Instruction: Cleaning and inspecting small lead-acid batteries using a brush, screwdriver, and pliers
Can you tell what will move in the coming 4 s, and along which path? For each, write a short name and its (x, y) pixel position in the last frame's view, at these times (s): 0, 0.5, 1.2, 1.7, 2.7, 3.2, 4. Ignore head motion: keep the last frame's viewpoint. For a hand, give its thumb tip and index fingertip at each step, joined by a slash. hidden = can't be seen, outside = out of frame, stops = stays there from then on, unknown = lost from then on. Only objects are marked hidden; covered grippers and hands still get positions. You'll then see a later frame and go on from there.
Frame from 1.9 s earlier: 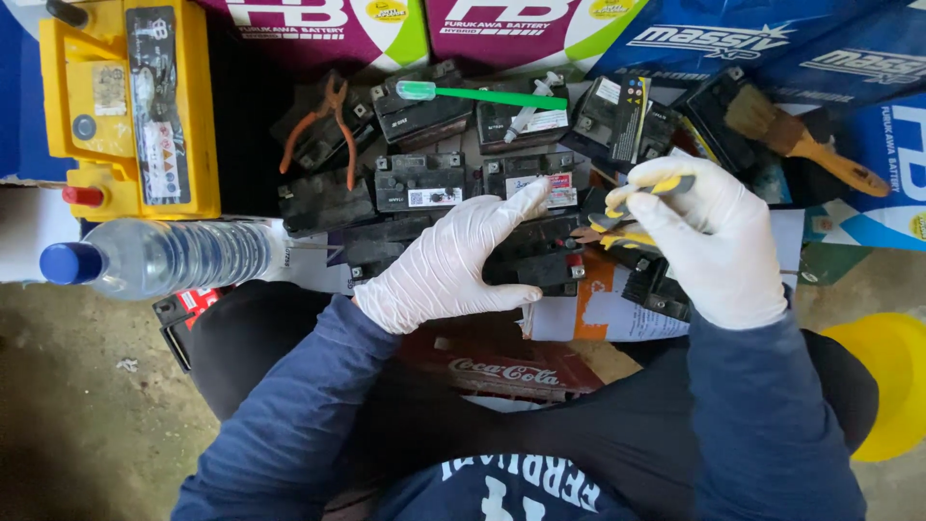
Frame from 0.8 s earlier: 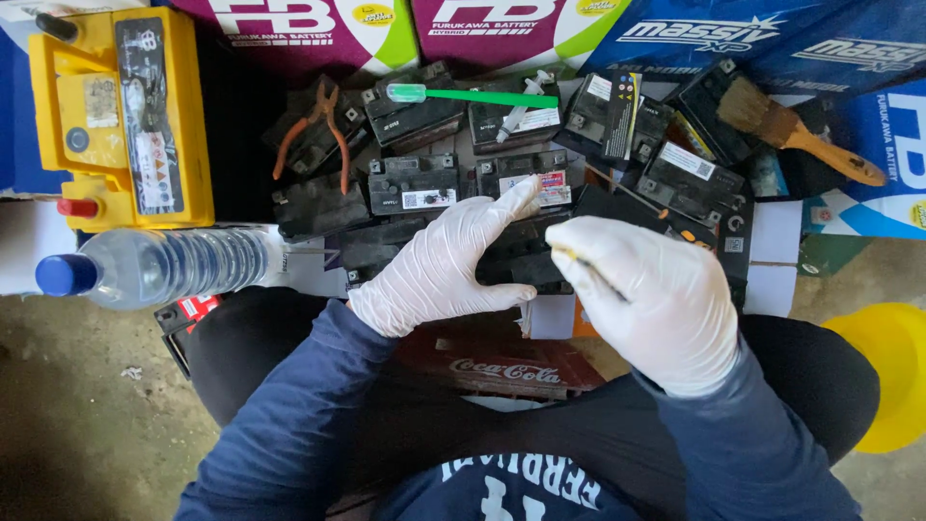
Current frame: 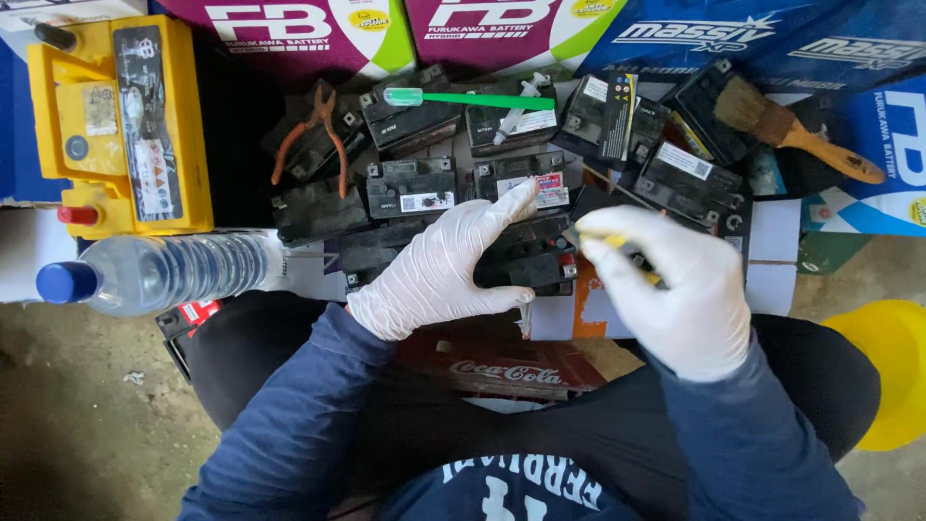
yellow and black pliers: (608, 243) (607, 229) (607, 230) (648, 215) (613, 233) (602, 231) (609, 236)
left hand: (526, 300)/(532, 181) (527, 299)/(532, 181) (531, 289)/(551, 242) (531, 289)/(558, 238) (544, 285)/(556, 239) (545, 282)/(554, 240) (544, 277)/(552, 244)
right hand: (593, 244)/(586, 220) (629, 205)/(632, 189) (631, 203)/(636, 185) (681, 187)/(688, 166) (617, 218)/(623, 195) (625, 200)/(628, 183) (619, 219)/(627, 193)

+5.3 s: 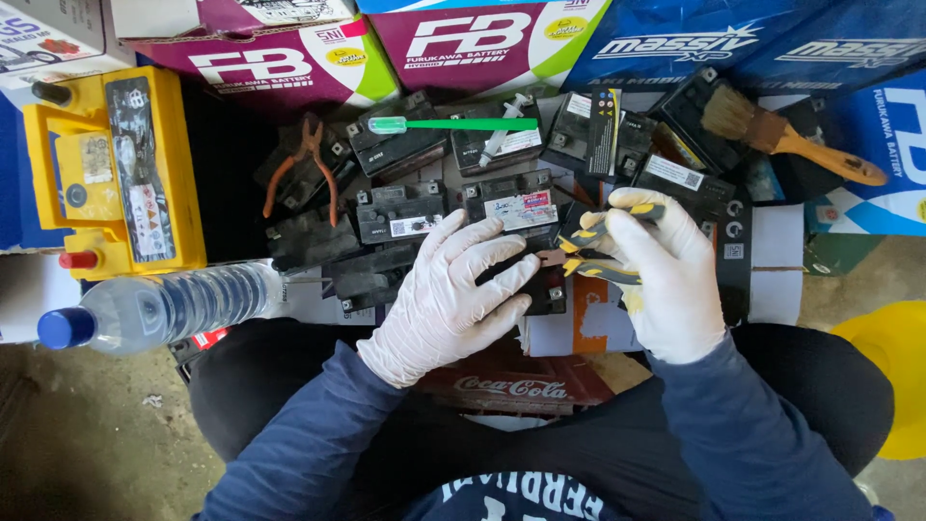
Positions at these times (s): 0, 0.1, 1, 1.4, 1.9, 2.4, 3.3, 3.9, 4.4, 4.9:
yellow and black pliers: (590, 252) (591, 252) (594, 240) (592, 239) (601, 239) (606, 238) (680, 219) (726, 190) (739, 168) (682, 182)
left hand: (528, 293)/(533, 260) (531, 293)/(535, 258) (374, 210)/(367, 200) (407, 219)/(407, 213) (415, 226)/(412, 212) (409, 229)/(416, 209) (475, 267)/(479, 214) (496, 272)/(513, 233) (498, 267)/(512, 242) (477, 251)/(510, 233)
right hand: (616, 219)/(613, 201) (620, 220)/(615, 202) (643, 210)/(641, 193) (643, 207)/(644, 190) (646, 209)/(649, 192) (650, 207)/(648, 186) (748, 163)/(707, 159) (789, 140)/(759, 127) (783, 131)/(769, 112) (702, 162)/(698, 148)

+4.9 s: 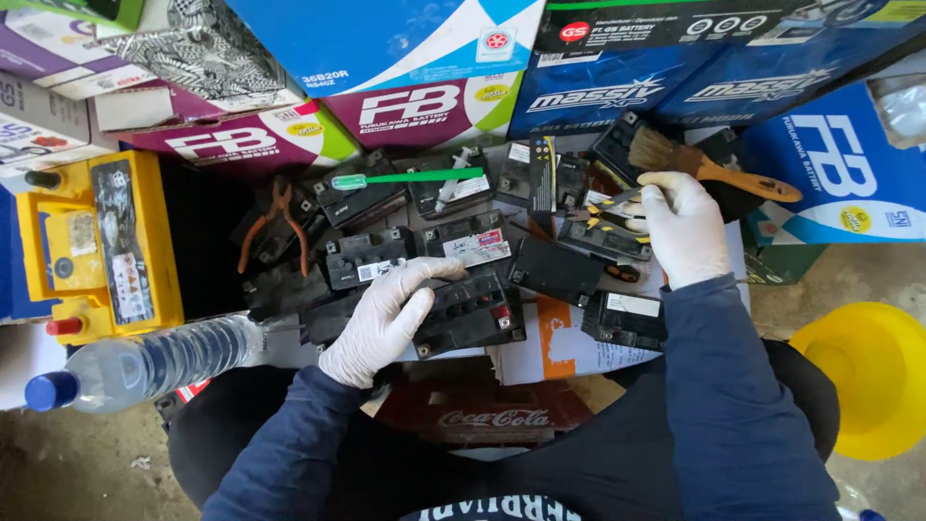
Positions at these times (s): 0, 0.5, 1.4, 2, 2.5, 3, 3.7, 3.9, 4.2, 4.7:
green toothbrush: (409, 177) (409, 177) (409, 177) (408, 163) (413, 171) (458, 240) (463, 288) (464, 291) (473, 259) (475, 254)
clear toothbrush cap: (349, 182) (349, 182) (349, 182) (351, 177) (340, 199) (399, 238) (400, 257) (404, 260) (408, 241) (409, 263)
clear plastic syringe: (453, 179) (453, 179) (453, 179) (451, 169) (448, 161) stops
left hand: (428, 289)/(460, 271) (427, 307)/(450, 264) (345, 231)/(335, 201) (352, 190)/(350, 168) (337, 206)/(328, 183) (401, 251)/(401, 217) (393, 264)/(428, 230) (394, 267)/(430, 234) (421, 241)/(420, 216) (395, 225)/(423, 220)
right hand: (633, 193)/(629, 181) (647, 200)/(646, 191) (703, 167)/(706, 144) (548, 200)/(538, 184) (505, 214)/(496, 187) (485, 258)/(469, 221) (482, 296)/(464, 332) (483, 301)/(468, 337) (485, 276)/(474, 252) (488, 265)/(479, 242)

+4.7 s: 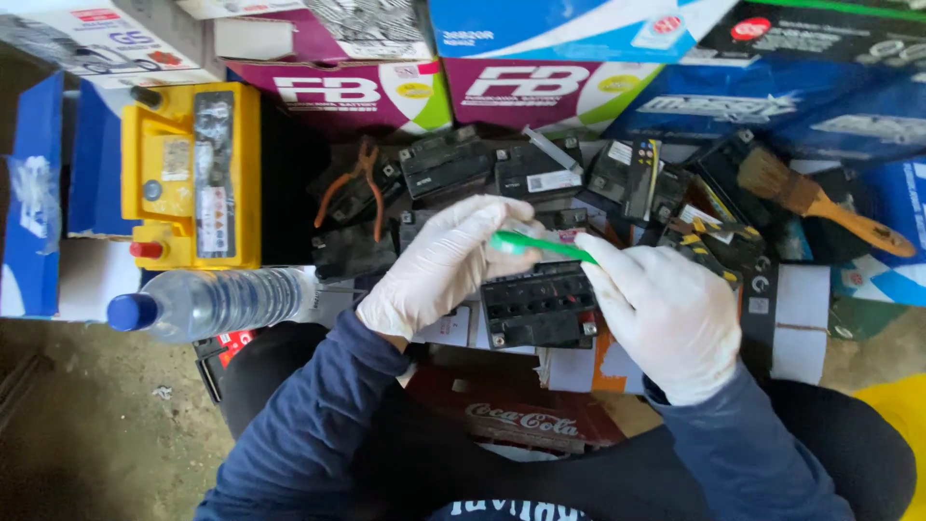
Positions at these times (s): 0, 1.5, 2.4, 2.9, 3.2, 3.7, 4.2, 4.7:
green toothbrush: (572, 252) (608, 247) (581, 298) (584, 326) (573, 360) (555, 367) (562, 369) (563, 374)
clear toothbrush cap: (506, 249) (442, 168) stops
left hand: (503, 208)/(525, 207) (447, 174)/(444, 144) (484, 270)/(476, 205) (517, 360)/(494, 247) (520, 355)/(499, 250) stops
right hand: (592, 266)/(587, 241) (625, 268)/(614, 236) (619, 308)/(588, 285) (613, 343)/(589, 314) (601, 387)/(588, 359) (564, 395)/(563, 369) (571, 395)/(573, 367) (580, 403)/(573, 373)

